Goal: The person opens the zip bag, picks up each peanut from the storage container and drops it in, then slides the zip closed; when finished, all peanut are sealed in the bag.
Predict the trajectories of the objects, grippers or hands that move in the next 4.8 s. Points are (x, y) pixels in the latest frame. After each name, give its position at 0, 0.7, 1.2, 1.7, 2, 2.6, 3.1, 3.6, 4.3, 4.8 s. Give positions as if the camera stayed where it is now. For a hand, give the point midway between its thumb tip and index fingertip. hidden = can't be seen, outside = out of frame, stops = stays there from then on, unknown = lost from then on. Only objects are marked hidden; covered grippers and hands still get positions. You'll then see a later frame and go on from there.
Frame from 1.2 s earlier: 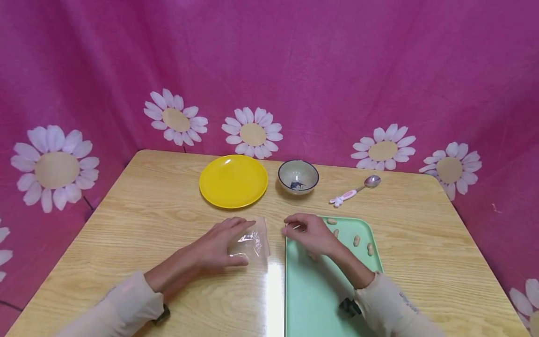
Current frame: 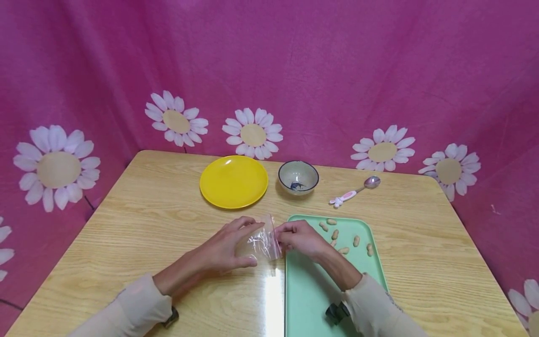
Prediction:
clear zip bag: (258, 243) (263, 249) (264, 250) (264, 251) (264, 251) (267, 248) (270, 244) (268, 243) (267, 242) (263, 243)
left hand: (265, 239) (277, 229) (276, 233) (274, 234) (274, 229) (275, 232) (278, 241) (282, 236) (282, 234) (279, 233)
right hand: (278, 232) (279, 233) (279, 234) (281, 237) (283, 231) (280, 234) (284, 237) (284, 237) (285, 236) (315, 217)

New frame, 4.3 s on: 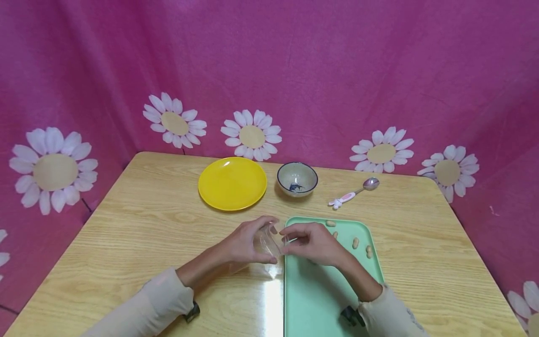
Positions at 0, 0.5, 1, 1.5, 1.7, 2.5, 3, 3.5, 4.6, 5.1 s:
peanut in shell: (330, 224) (330, 224) (330, 224) (330, 224) (330, 225) (307, 216) (280, 233) hidden hidden hidden
right hand: (283, 239) (314, 219) (332, 218) (332, 222) (332, 222) (310, 215) (283, 229) (293, 224) (323, 223) (319, 217)

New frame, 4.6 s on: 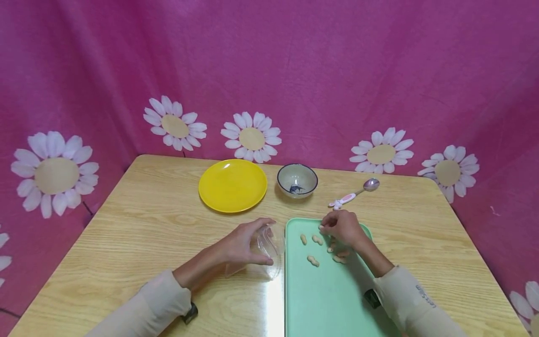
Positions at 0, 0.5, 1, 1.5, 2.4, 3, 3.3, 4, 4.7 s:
peanut in shell: (323, 228) (319, 220) (299, 221) (278, 234) hidden hidden hidden hidden hidden
peanut in shell: (317, 240) (317, 240) (317, 240) (317, 240) (317, 240) (316, 239) (315, 232) (292, 232) hidden
right hand: (323, 225) (320, 218) (299, 221) (284, 230) (316, 226) (316, 234) (315, 228) (295, 228) (291, 229)

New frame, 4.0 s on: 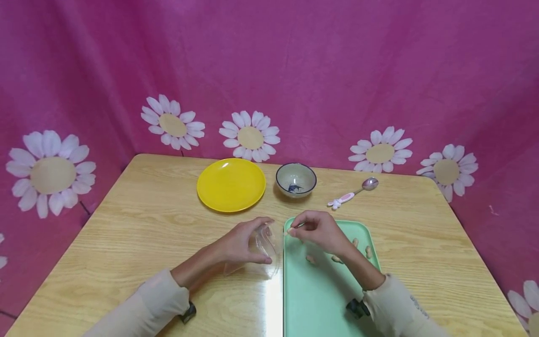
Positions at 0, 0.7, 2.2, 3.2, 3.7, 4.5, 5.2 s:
peanut in shell: (302, 239) (302, 239) (301, 234) (274, 229) hidden hidden hidden
peanut in shell: (311, 259) (311, 259) (311, 259) (311, 259) (311, 259) (310, 258) (302, 239)
right hand: (294, 228) (290, 228) (303, 226) (282, 227) (298, 229) (310, 253) (303, 237)

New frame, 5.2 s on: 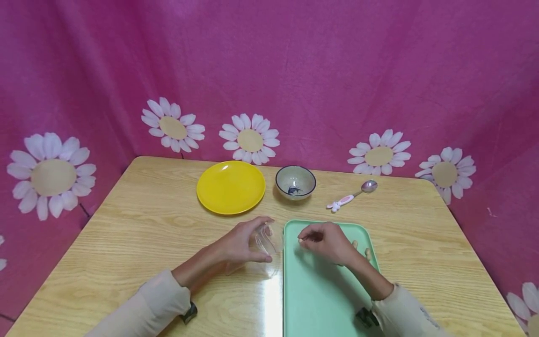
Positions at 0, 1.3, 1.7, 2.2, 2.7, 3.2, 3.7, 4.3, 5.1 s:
peanut in shell: (333, 237) (333, 237) (333, 237) (333, 237) (333, 237) (321, 230) (294, 227) (276, 236) hidden
right hand: (302, 239) (299, 225) (323, 223) (333, 230) (333, 233) (324, 223) (300, 223) (282, 228) (320, 232)

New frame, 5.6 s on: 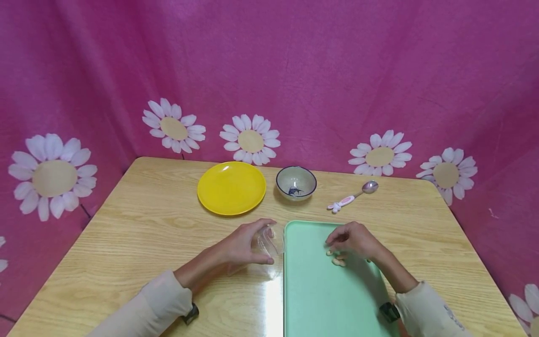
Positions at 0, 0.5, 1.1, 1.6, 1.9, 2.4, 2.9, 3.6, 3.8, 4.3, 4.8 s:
peanut in shell: (330, 251) (328, 249) (314, 238) (291, 231) (280, 237) hidden hidden hidden hidden hidden hidden
peanut in shell: (341, 257) (341, 257) (341, 257) (341, 257) (341, 257) (341, 257) (341, 257) (341, 257) (340, 256) (338, 249) (317, 234)
right hand: (330, 242) (330, 243) (318, 234) (295, 228) (285, 230) (303, 230) (325, 235) (342, 251) (341, 252) (339, 245) (320, 232)

